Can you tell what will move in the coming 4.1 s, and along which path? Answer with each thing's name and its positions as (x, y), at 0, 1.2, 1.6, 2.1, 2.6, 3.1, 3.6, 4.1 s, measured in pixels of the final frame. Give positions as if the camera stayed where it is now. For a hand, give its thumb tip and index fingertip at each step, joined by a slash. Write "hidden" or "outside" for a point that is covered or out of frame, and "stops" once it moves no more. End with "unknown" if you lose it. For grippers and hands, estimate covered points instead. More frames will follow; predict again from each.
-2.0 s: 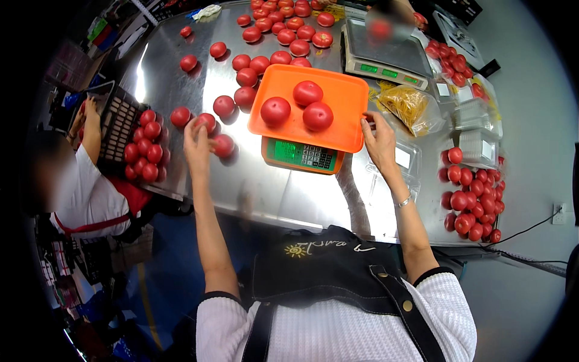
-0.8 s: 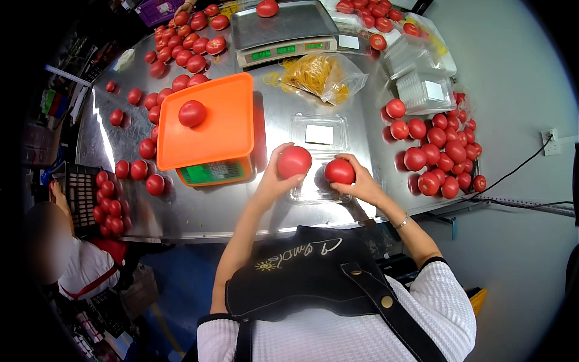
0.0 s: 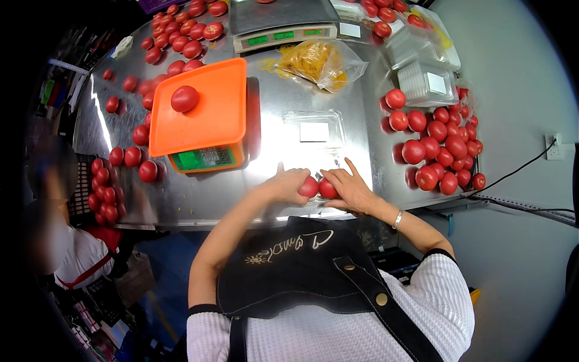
red tomato: (308, 187) hidden (299, 181) (301, 182) (297, 183) (326, 114) stops
red tomato: (328, 188) (333, 179) (333, 186) (334, 183) (330, 184) (317, 176) stops
red tomato: (185, 99) (268, 126) (317, 165) (321, 162) (320, 163) (339, 153) stops
clear plastic clamshell box: (314, 152) (314, 152) (314, 152) (315, 177) (315, 178) (330, 147) stops
left hand: (306, 203)/(307, 178) (328, 192)/(330, 170) (327, 201)/(335, 183) (289, 190)/(286, 182) (285, 200)/(284, 192) (275, 155)/(277, 143) (297, 137)/(298, 126) (283, 140)/(281, 132)
right hand: (327, 202)/(323, 171) (261, 138)/(260, 119) (324, 164)/(320, 153) (348, 166)/(349, 149) (346, 196)/(345, 188) (348, 75)/(351, 75) (346, 78)/(350, 76) (341, 73)/(345, 72)

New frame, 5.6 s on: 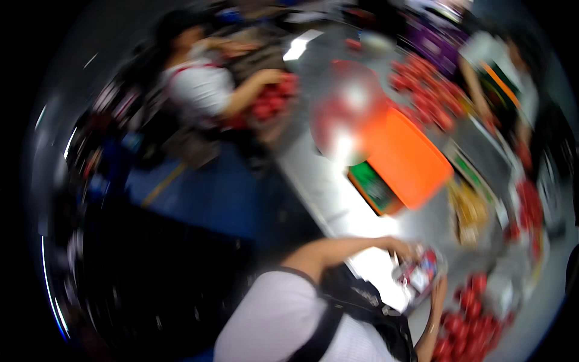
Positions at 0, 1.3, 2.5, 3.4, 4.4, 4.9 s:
clear plastic clamshell box: (420, 271) (130, 222) hidden hidden hidden hidden
clear plastic clamshell box: hidden hidden (519, 270) (441, 246) (432, 248) (432, 248)
red tomato: (379, 112) (379, 112) (379, 112) (379, 112) (382, 118) (368, 117)
left hand: (414, 263)/(421, 250) (119, 223)/(114, 217) (202, 193)/(203, 184) (334, 197)/(333, 186) (351, 119)/(350, 108) (350, 86)/(344, 71)
right hand: (435, 279)/(442, 270) (302, 239)/(302, 240) (514, 264)/(515, 268) (440, 282)/(439, 271) (377, 112)/(387, 117) (365, 123)/(371, 110)

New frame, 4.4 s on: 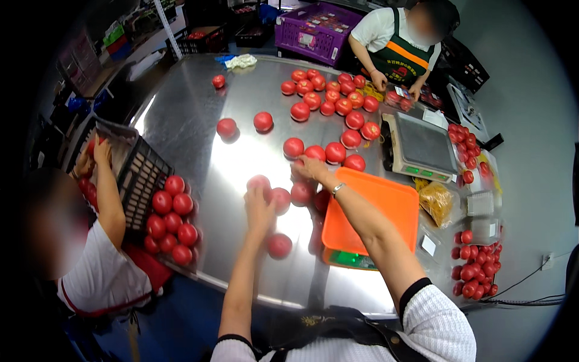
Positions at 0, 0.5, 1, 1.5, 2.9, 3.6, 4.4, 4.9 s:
red tomato: (226, 128) (222, 130) (231, 128) (357, 200) (353, 201) (353, 201) (353, 201) (358, 195)
red tomato: (301, 169) (283, 176) (282, 172) (380, 205) (373, 203) (398, 271) (313, 290) (313, 290)
red tomato: hidden hidden hidden hidden (248, 194) (386, 221) (388, 226) (414, 241)
left hand: (274, 199)/(262, 185) (233, 143)/(217, 129) (241, 133)/(231, 119) (351, 216)/(358, 186) (259, 198)/(234, 187) (375, 234)/(390, 207) (289, 238)/(281, 221) (369, 205)/(358, 180)
right hand: (292, 166)/(301, 160) (284, 186)/(280, 165) (286, 187)/(285, 161) (375, 219)/(391, 193) (367, 213)/(377, 188) (388, 279)/(406, 258) (371, 247)/(392, 224) (422, 242)/(413, 224)

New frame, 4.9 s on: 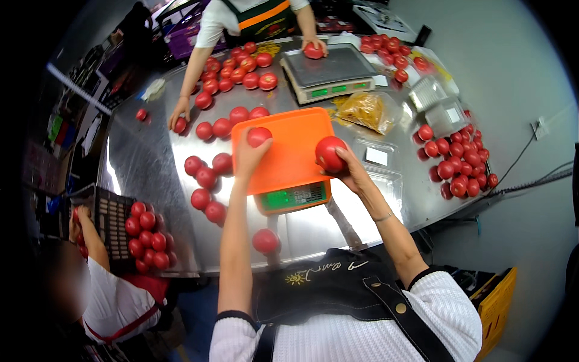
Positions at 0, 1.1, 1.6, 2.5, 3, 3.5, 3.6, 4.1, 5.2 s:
clear plastic clamshell box: (378, 174) (378, 190) (372, 194) (384, 192) (384, 192) (384, 192) (382, 192) (431, 223) (446, 351)
red tomato: (259, 138) (364, 190) (357, 196) (377, 181) (377, 181) (377, 181) (375, 181) (424, 205) hidden
red tomato: (331, 154) (391, 188) (386, 192) (383, 206) (383, 206) (383, 206) (383, 207) (423, 236) hidden
left hand: (272, 142)/(255, 126) (350, 193)/(337, 188) (346, 207)/(343, 199) (360, 175)/(359, 173) (389, 168)/(379, 159) (366, 189)/(353, 167) (365, 192)/(352, 175) (393, 196)/(391, 179) (369, 249)/(366, 235)
right hand: (336, 151)/(329, 139) (402, 195)/(400, 180) (395, 212)/(393, 210) (382, 118)/(382, 115) (387, 166)/(388, 169) (400, 161)/(394, 155) (392, 174)/(388, 171) (423, 207)/(428, 195) (449, 348)/(446, 355)

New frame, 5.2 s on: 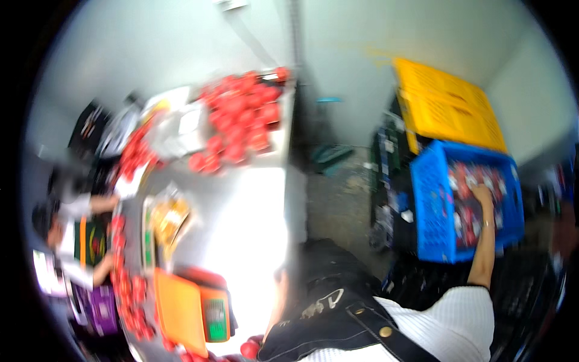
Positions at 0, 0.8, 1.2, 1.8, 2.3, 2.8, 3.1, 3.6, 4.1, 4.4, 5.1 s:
clear plastic clamshell box: hidden (185, 133) (178, 127) (211, 218) (203, 214) stops
red tomato: (251, 348) (251, 348) (251, 348) (250, 345) (221, 344) (226, 341) (214, 350) hidden hidden hidden hidden
red tomato: hidden hidden hidden (134, 325) (134, 325) (134, 325) (134, 325) (133, 325) (134, 314) (142, 321) (170, 319)
red tomato: hidden hidden hidden (135, 304) (135, 304) (135, 304) (135, 304) (139, 303) (137, 302) (140, 308) (165, 306)
red tomato: hidden hidden hidden hidden (128, 310) (128, 310) (128, 310) (128, 310) (128, 310) (130, 314) (153, 315)
red tomato: hidden hidden hidden hidden (134, 316) (134, 316) (136, 315) (154, 324) stops
left hand: (287, 271)/(275, 267) (265, 292)/(267, 294) (262, 291)/(263, 293) (253, 335)/(240, 349) (227, 337)/(213, 345) (235, 337)/(218, 339) (222, 349)/(208, 348) (139, 323)/(129, 323) (140, 312)/(126, 308) (138, 315)/(131, 312) (173, 310)/(157, 307)
right hand: (469, 183)/(477, 186) (179, 129)/(182, 125) (174, 114)/(179, 110) (230, 209)/(219, 218) (157, 282)/(150, 286) (149, 307)/(138, 307) (145, 308)/(134, 312) (151, 306)/(143, 305) (137, 307)/(124, 299) (136, 314)/(131, 304) (161, 315)/(154, 301)

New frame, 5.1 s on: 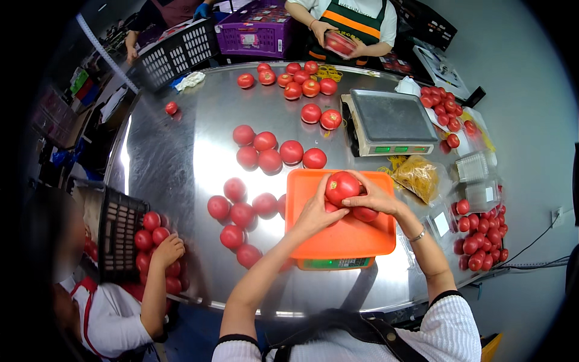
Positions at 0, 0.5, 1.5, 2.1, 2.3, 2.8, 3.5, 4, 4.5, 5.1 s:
clear plastic clamshell box: (436, 226) (436, 226) (427, 235) (413, 249) stops
red tomato: (331, 207) (320, 223) stops
red tomato: (365, 211) (372, 193) (357, 223) (357, 223) (357, 223) (353, 216) (259, 266) (269, 235) hidden hidden
red tomato: (343, 188) (331, 184) (332, 200) (332, 200) (329, 190) stops
red tomato: (219, 207) (219, 207) (219, 207) (219, 207) (219, 207) (219, 207) (205, 186) (328, 218) (352, 227) (352, 227)
left hand: (346, 211)/(331, 174) (319, 174)/(334, 178) (237, 271)/(231, 262) (288, 253)/(264, 241) (285, 264)/(263, 253) (240, 259)/(227, 252) (210, 182)/(196, 176) (333, 233)/(324, 203) (274, 242)/(263, 231) (290, 257)/(271, 243)
right hand: (344, 200)/(341, 172) (359, 190)/(363, 178) (403, 260)/(407, 248) (356, 198)/(357, 175) (325, 190)/(329, 164) (344, 220)/(344, 201) (264, 274)/(253, 253) (302, 290)/(294, 277) (378, 287)/(386, 272) (384, 278)/(384, 270)

